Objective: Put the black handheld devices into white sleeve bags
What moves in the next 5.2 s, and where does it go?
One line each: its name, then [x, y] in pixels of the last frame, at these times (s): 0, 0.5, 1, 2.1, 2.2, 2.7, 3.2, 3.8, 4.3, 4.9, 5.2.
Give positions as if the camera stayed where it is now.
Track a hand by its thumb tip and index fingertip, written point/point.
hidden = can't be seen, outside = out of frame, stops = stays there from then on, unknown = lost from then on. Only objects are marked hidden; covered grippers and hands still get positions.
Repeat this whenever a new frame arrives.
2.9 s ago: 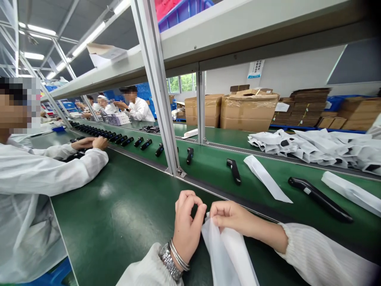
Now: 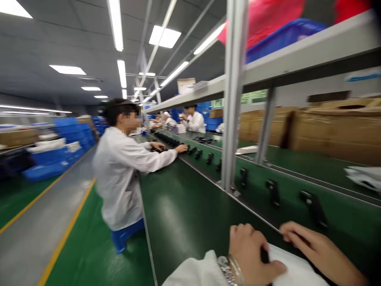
black handheld device: [273, 191] [296, 188] [311, 203] [341, 227] [345, 226] [333, 231] [318, 247] hidden hidden hidden hidden
black handheld device: hidden hidden [349, 183] [349, 183] [349, 183] [349, 183] [349, 183] [349, 183] [349, 183] outside outside
left hand: [291, 277]/[271, 252] [292, 266]/[283, 242] [293, 254]/[289, 244] [300, 249]/[298, 257] [302, 250]/[298, 259] [306, 259]/[305, 262] [308, 242]/[303, 251] [286, 233]/[281, 240] [286, 242]/[288, 253] [298, 251]/[298, 258] [304, 259]/[305, 264]
right hand: [286, 235]/[284, 237] [295, 203]/[294, 195] [312, 203]/[313, 188] [336, 228]/[354, 204] [340, 227]/[361, 205] [325, 234]/[334, 205] [325, 271]/[298, 239] [369, 213]/[348, 215] [322, 205]/[325, 199] [329, 221]/[320, 197] [328, 226]/[330, 197]

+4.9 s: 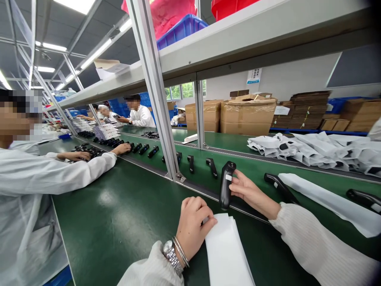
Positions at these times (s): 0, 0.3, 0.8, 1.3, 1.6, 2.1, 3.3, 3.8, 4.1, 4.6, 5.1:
black handheld device: [226, 184] [231, 192] hidden hidden hidden hidden hidden hidden hidden hidden hidden
white sleeve bag: [226, 249] [229, 253] [221, 250] [265, 178] [311, 193] stops
black handheld device: [191, 164] [191, 164] [191, 164] [191, 164] [207, 166] [192, 182] hidden hidden hidden hidden hidden
white sleeve bag: hidden hidden hidden hidden [215, 241] [213, 245] [345, 190] stops
black handheld device: hidden hidden hidden [178, 160] [178, 160] [178, 160] [198, 166] [209, 171] [224, 186] [216, 198] hidden
left hand: [213, 217]/[212, 223] [216, 221]/[215, 225] [207, 209]/[209, 216] [203, 216]/[201, 220] [209, 213]/[207, 223] [211, 220]/[207, 221] [206, 219]/[205, 224] [203, 220]/[205, 223] [208, 217]/[208, 223] [213, 219]/[214, 224] [207, 209]/[208, 216]
right hand: [228, 185]/[226, 169] [226, 190]/[228, 168] [211, 222]/[210, 233] [255, 163]/[254, 165] [210, 172]/[212, 164] [217, 180]/[222, 164] [205, 172]/[205, 165] [212, 174]/[214, 165] [223, 190]/[229, 168] [215, 203]/[218, 181] [213, 228]/[210, 225]

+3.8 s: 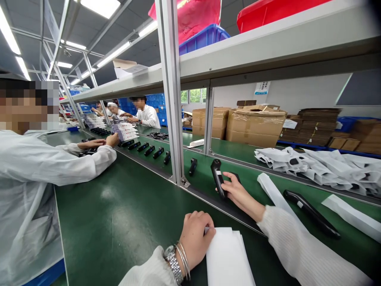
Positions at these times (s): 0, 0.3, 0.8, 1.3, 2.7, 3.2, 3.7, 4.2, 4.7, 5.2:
black handheld device: [218, 178] [237, 196] [229, 208] hidden hidden hidden hidden hidden hidden hidden
white sleeve bag: [227, 257] [227, 257] [235, 266] [232, 267] [331, 209] stops
black handheld device: hidden hidden [196, 165] [196, 165] [210, 167] [231, 188] [226, 214] hidden hidden hidden
white sleeve bag: hidden hidden hidden hidden [233, 255] [233, 255] [236, 262] [250, 213] [279, 195] [279, 195]
black handheld device: hidden hidden hidden hidden hidden [200, 163] [200, 163] [200, 163] [206, 170] [214, 179]
left hand: [210, 230]/[212, 233] [216, 227]/[216, 235] [223, 231]/[223, 236] [217, 219]/[218, 227] [218, 223]/[221, 234] [219, 227]/[218, 233] [221, 228]/[223, 234] [210, 214]/[207, 219] [213, 225]/[212, 234] [213, 226]/[213, 231]
right hand: [220, 182]/[222, 172] [235, 200]/[240, 177] [225, 214]/[228, 189] [225, 242]/[220, 237] [206, 173]/[208, 170] [230, 193]/[237, 170] [226, 209]/[218, 206] [238, 175]/[242, 184] [210, 175]/[208, 167] [212, 181]/[218, 169]

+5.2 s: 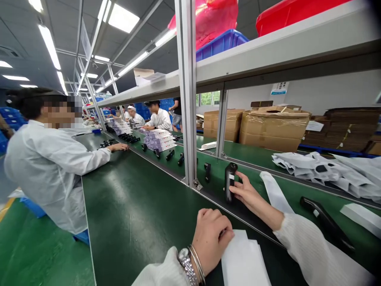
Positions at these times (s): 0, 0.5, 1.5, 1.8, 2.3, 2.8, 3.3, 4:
black handheld device: [230, 182] [243, 208] hidden hidden hidden hidden hidden hidden
white sleeve bag: [241, 259] [245, 261] [248, 189] stops
black handheld device: hidden [202, 169] [202, 169] [209, 171] [237, 210] [275, 207] [277, 216] hidden
white sleeve bag: hidden hidden hidden hidden [247, 266] [247, 266] [257, 280] [262, 192]
left hand: [228, 231]/[228, 235] [234, 232]/[235, 235] [226, 238]/[224, 243] [229, 236]/[224, 242] [230, 241]/[227, 245] [233, 232]/[233, 243] [240, 238]/[240, 241] [229, 239]/[225, 236]
right hand: [226, 184]/[232, 172] [239, 210]/[238, 193] [223, 178]/[220, 171] [209, 178]/[209, 178] [243, 200]/[248, 181] [250, 205]/[257, 186] [242, 215]/[242, 195] [261, 166]/[262, 170]

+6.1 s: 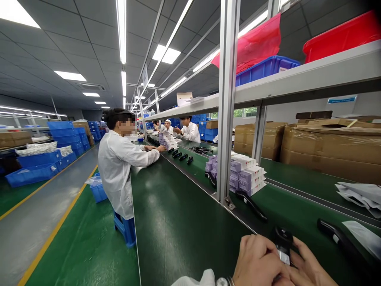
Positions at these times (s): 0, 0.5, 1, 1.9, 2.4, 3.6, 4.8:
black handheld device: [211, 179] [211, 179] [211, 179] [211, 179] [211, 179] [211, 179] [307, 234]
left hand: [293, 285]/[286, 280] [272, 254]/[275, 266] [276, 246]/[276, 261] [267, 242]/[266, 252] [268, 250]/[271, 258] [271, 255]/[274, 262] [276, 267]/[285, 275]

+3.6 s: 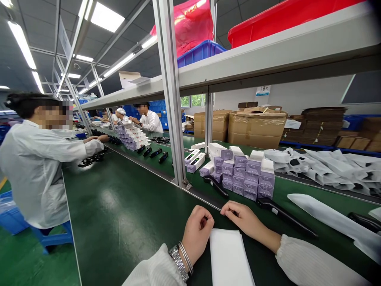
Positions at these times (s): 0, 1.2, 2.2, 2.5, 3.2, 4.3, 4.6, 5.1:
black handheld device: [215, 185] [232, 195] [224, 205] hidden hidden hidden hidden hidden
white sleeve bag: [230, 257] [230, 257] [226, 259] [214, 255] [277, 220] stops
black handheld device: hidden hidden hidden [189, 166] [189, 166] [193, 172] [201, 194] [212, 201]
left hand: [211, 219]/[213, 224] [214, 228]/[219, 231] [220, 225]/[219, 230] [206, 210]/[207, 218] [212, 231]/[211, 231] [217, 224]/[215, 232] [214, 223]/[216, 230] [217, 225]/[218, 228]
right hand: [226, 211]/[223, 217] [229, 198]/[241, 174] [222, 206]/[228, 186] [211, 226]/[210, 238] [232, 197]/[225, 193] [206, 175]/[205, 173] [219, 197]/[223, 177] [217, 210]/[222, 188]

